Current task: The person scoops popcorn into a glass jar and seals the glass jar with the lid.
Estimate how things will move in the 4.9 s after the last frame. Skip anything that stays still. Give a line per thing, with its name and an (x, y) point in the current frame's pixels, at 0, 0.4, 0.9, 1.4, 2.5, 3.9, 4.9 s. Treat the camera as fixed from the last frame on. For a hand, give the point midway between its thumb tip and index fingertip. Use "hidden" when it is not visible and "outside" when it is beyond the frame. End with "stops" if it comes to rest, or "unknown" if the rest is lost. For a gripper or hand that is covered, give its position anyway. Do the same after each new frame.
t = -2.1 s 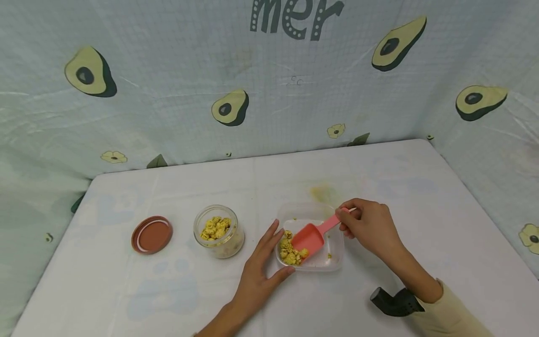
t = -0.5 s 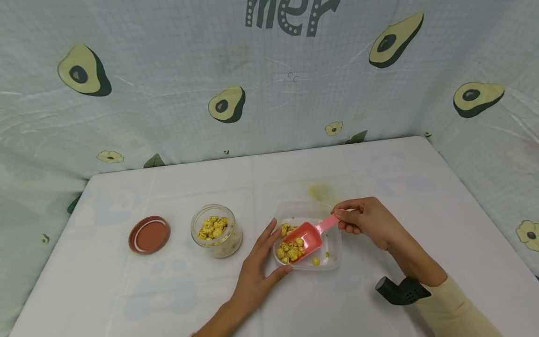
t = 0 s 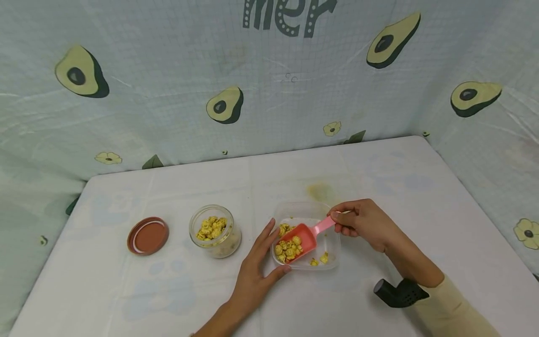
pink plastic scoop: (307, 237) (310, 234) (308, 235) (313, 233) (247, 191) (197, 182) (239, 182)
clear glass jar: (215, 232) (215, 232) (215, 232) (215, 232) (215, 232) (209, 224) (208, 223)
scoopful of yellow popcorn: (288, 249) (290, 247) (288, 247) (294, 243) (243, 203) (207, 216) (206, 217)
left hand: (281, 250) (282, 249) (281, 249) (281, 248) (184, 230) (197, 227) (197, 225)
right hand: (327, 216) (328, 214) (327, 214) (332, 211) (289, 175) (241, 160) (291, 165)

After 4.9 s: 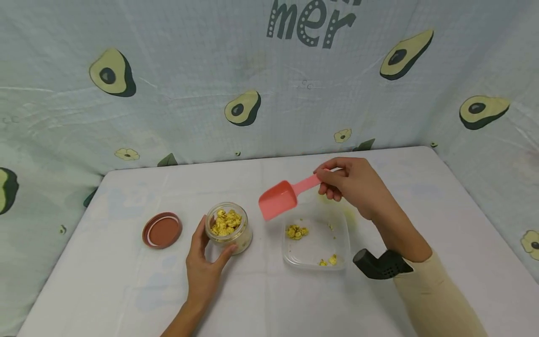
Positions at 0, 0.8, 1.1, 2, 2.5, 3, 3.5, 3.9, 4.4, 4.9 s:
pink plastic scoop: (286, 195) (319, 241) stops
reddish-brown round jar lid: (162, 230) (162, 230) (162, 230) (162, 230) (162, 230) (162, 230) (163, 232) (162, 231) (165, 229) (180, 226)
left hand: (217, 231) (218, 233) (218, 233) (194, 237) (148, 234) (148, 233) (155, 231) (156, 230) (156, 227) (170, 224)
right hand: (313, 175) (341, 226) (340, 232) (294, 229) (241, 231) (230, 226) stops

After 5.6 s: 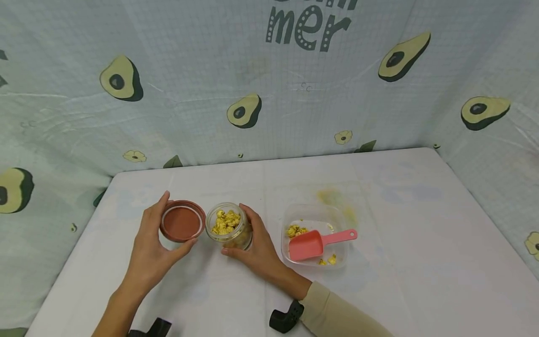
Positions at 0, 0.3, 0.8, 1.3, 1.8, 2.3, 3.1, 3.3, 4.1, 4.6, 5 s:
reddish-brown round jar lid: (182, 221) (187, 216) (217, 214) (230, 215) (234, 216) (233, 214) (233, 210) (234, 212) stops
left hand: (179, 220) (186, 215) (220, 212) (233, 212) (235, 213) (235, 214) (237, 210) (239, 215) (238, 210) (238, 215) (237, 219)

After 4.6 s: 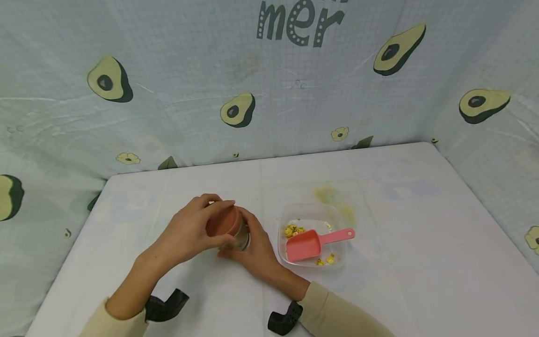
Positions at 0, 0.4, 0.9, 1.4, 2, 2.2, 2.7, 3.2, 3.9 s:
reddish-brown round jar lid: (224, 222) (222, 223) (225, 222) (223, 227) (221, 228) (220, 228) (224, 227) (220, 231) (217, 234)
clear glass jar: (232, 231) (231, 232) (232, 232) (232, 235) (231, 235) (230, 236) (232, 236) (229, 239) (226, 241)
left hand: (230, 222) (229, 226) (232, 220) (231, 228) (229, 232) (226, 232) (235, 228) (228, 233) (224, 236)

